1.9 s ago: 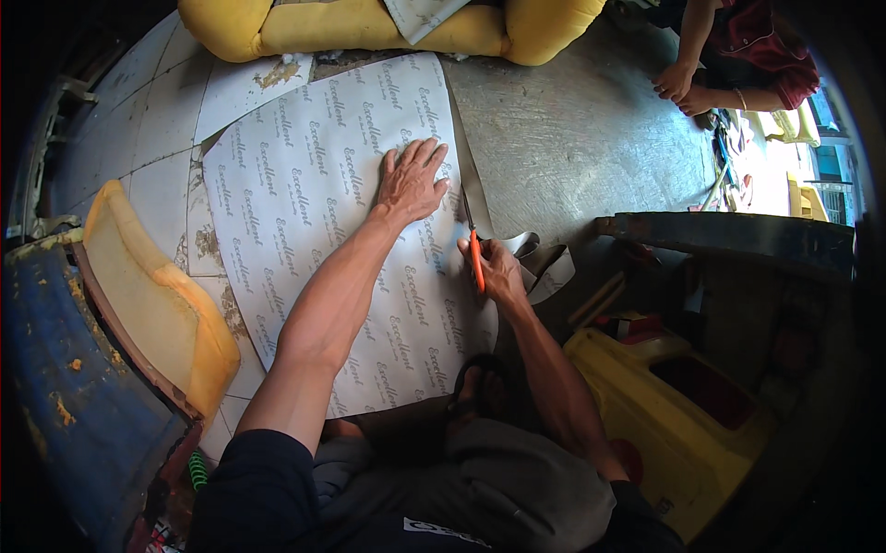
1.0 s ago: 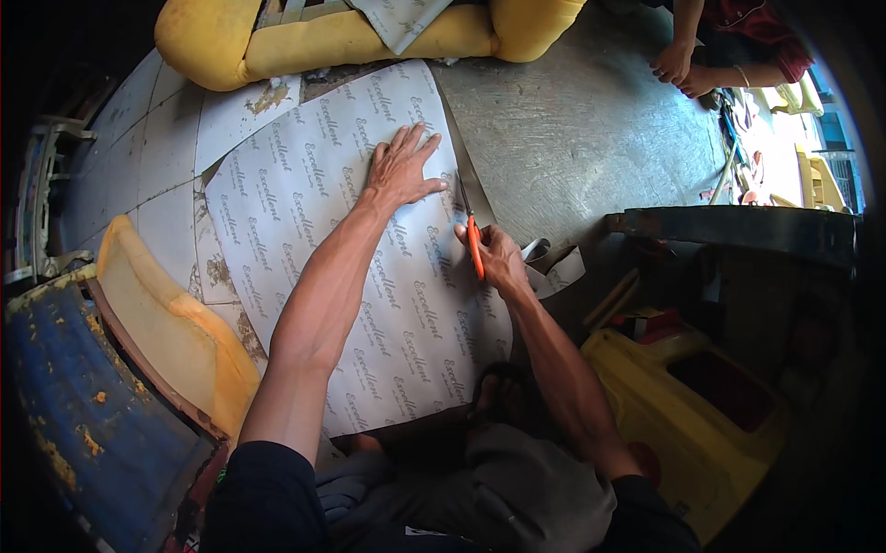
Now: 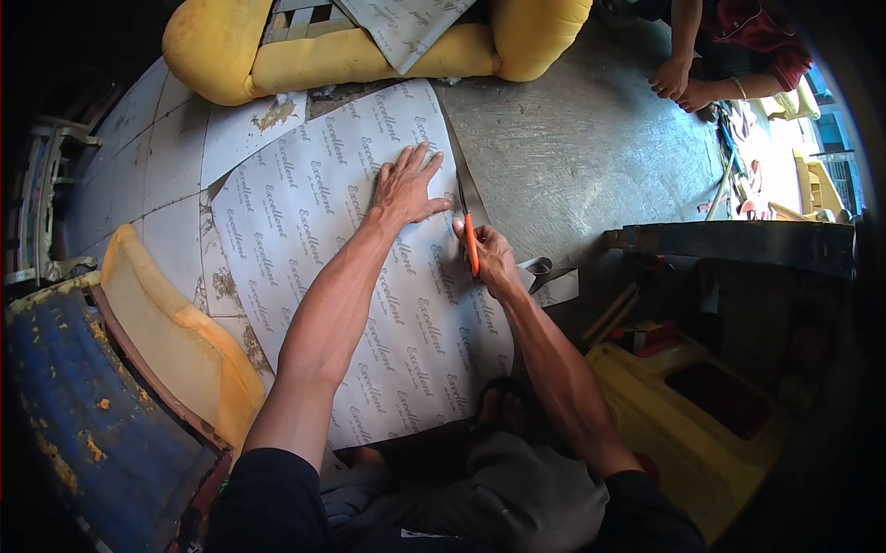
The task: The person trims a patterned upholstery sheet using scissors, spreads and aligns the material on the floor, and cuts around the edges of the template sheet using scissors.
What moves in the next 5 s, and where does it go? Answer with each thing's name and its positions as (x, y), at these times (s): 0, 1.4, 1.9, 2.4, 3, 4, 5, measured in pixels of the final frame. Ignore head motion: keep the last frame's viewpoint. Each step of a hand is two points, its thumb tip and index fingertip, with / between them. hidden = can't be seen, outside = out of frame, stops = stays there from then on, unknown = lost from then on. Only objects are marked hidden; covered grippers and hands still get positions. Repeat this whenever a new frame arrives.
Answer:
orange-handled scissors: (468, 229) (460, 194) (458, 176) (455, 165) (452, 152) (446, 125) (449, 109)
right hand: (456, 216)/(469, 244) (446, 177)/(462, 204) (444, 164)/(461, 189) (441, 156)/(459, 182) (439, 143)/(461, 172) (433, 123)/(458, 151) (432, 107)/(468, 131)

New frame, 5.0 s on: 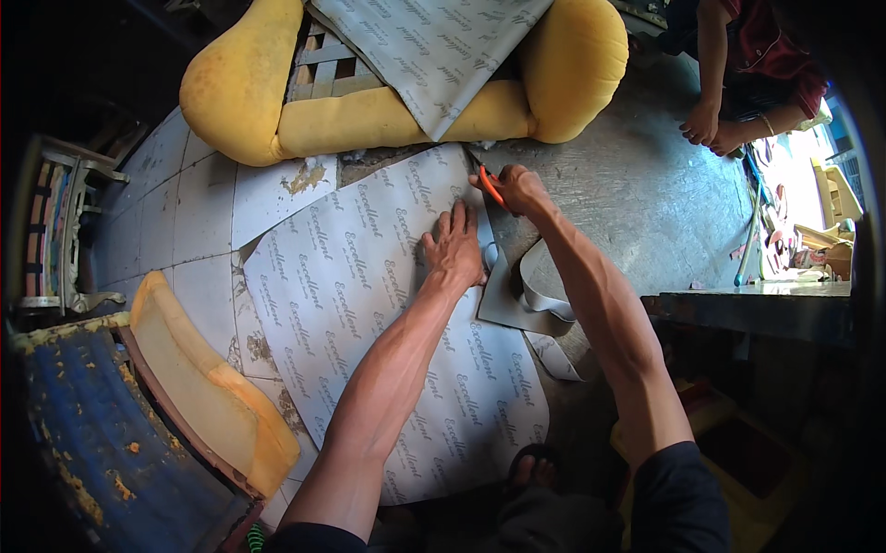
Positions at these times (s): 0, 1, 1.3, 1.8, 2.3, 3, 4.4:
orange-handled scissors: (486, 180) (482, 178) (485, 178) (617, 219) stops
white patterned upholstery sheet: (392, 321) (392, 321) (392, 321) (392, 321) (399, 329) (401, 341) (393, 343)
grey fabric offcut strips: (529, 296) (529, 296) (529, 296) (529, 296) (682, 34) (655, 155) (655, 155)
left hand: (480, 277)/(469, 205) (477, 272)/(466, 203) (479, 275)/(467, 203) (465, 279)/(460, 227) (369, 370)/(360, 332) (355, 477)/(339, 458) (214, 283)/(205, 277)
right hand: (468, 174)/(504, 197) (478, 178)/(504, 173) (479, 181)/(511, 179) (538, 292)/(549, 263) (726, 36)/(727, 37) (545, 240)/(546, 214) (593, 405)/(602, 384)

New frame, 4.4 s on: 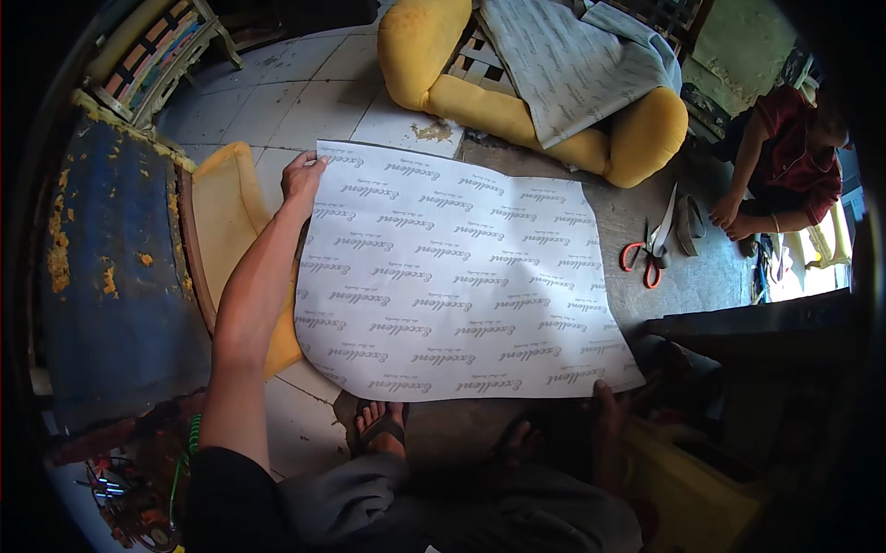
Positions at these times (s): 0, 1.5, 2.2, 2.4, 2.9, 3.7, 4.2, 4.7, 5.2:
orange-handled scissors: (644, 253) (644, 253) (644, 253) (644, 253) (644, 253) (644, 253) (644, 253) (638, 260) (574, 449)
white patterned upholstery sheet: (454, 276) (476, 279) (479, 274) (479, 275) (475, 275) (475, 278) (483, 284) (509, 295) (509, 295)
left hand: (329, 163)/(317, 157) (320, 326)/(324, 320) (307, 299)/(309, 293) (303, 293)/(306, 287) (313, 310)/(304, 289) (320, 320)/(305, 296) (321, 326)/(315, 302) (519, 416)/(531, 404) (548, 417)/(560, 407)
right hand: (598, 380)/(606, 370) (589, 349)/(598, 349) (583, 350)/(592, 350) (583, 350)/(589, 350) (587, 358)/(592, 355) (588, 372)/(592, 371) (631, 265)/(639, 265) (634, 269)/(632, 279) (576, 444)/(576, 437)

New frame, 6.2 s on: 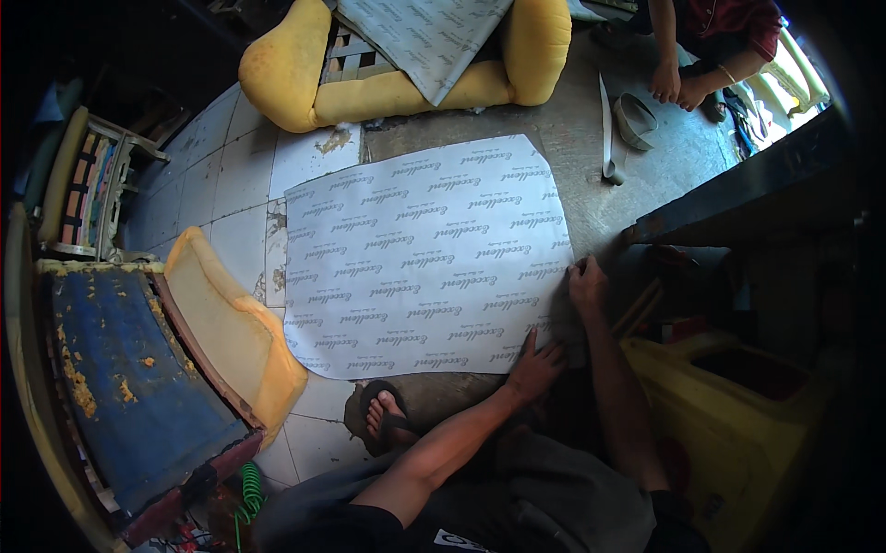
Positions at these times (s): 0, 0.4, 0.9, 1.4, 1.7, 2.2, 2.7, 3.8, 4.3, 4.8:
orange-handled scissors: hidden hidden hidden hidden hidden hidden hidden (564, 433) (570, 419) (577, 415)
left hand: (554, 371)/(564, 354) (551, 371)/(561, 355) (539, 349)/(541, 339) (288, 293)/(276, 288) (284, 278)/(282, 278) (292, 273)/(281, 266) (554, 365)/(563, 354) stops
right hand: (571, 261)/(578, 263) (570, 260)/(578, 263) (581, 288)/(588, 282) (576, 273)/(585, 272) (569, 267)/(570, 262) (565, 309)/(571, 300) (567, 348)/(566, 349) (567, 437)/(580, 422) (562, 410)/(568, 422) (571, 405)/(578, 423)

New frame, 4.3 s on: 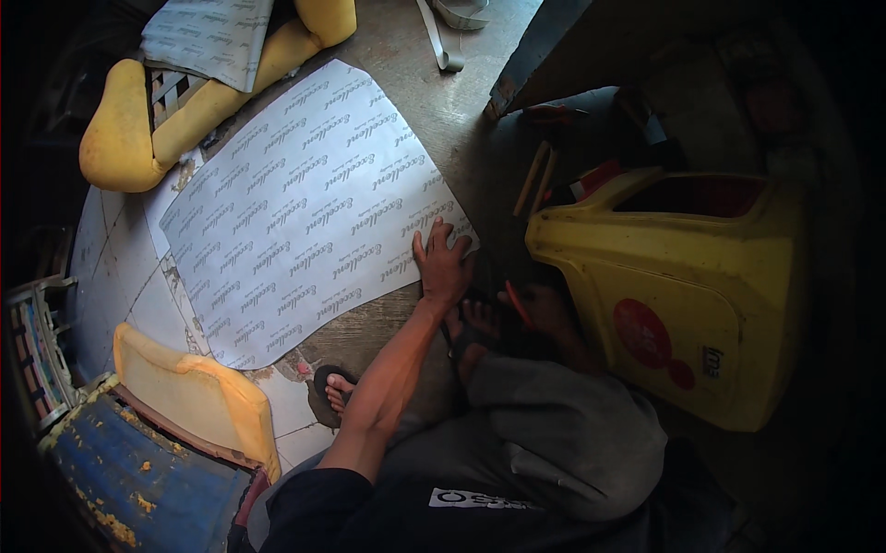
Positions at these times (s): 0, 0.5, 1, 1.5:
orange-handled scissors: (515, 299) (518, 291) (512, 281) (515, 283)
left hand: (474, 251)/(468, 236) (474, 252)/(467, 236) (475, 250)/(468, 227) (422, 174)/(411, 148)
right hand: (502, 293)/(519, 303) (506, 284)/(528, 299) (503, 274)/(531, 281) (504, 276)/(536, 279)

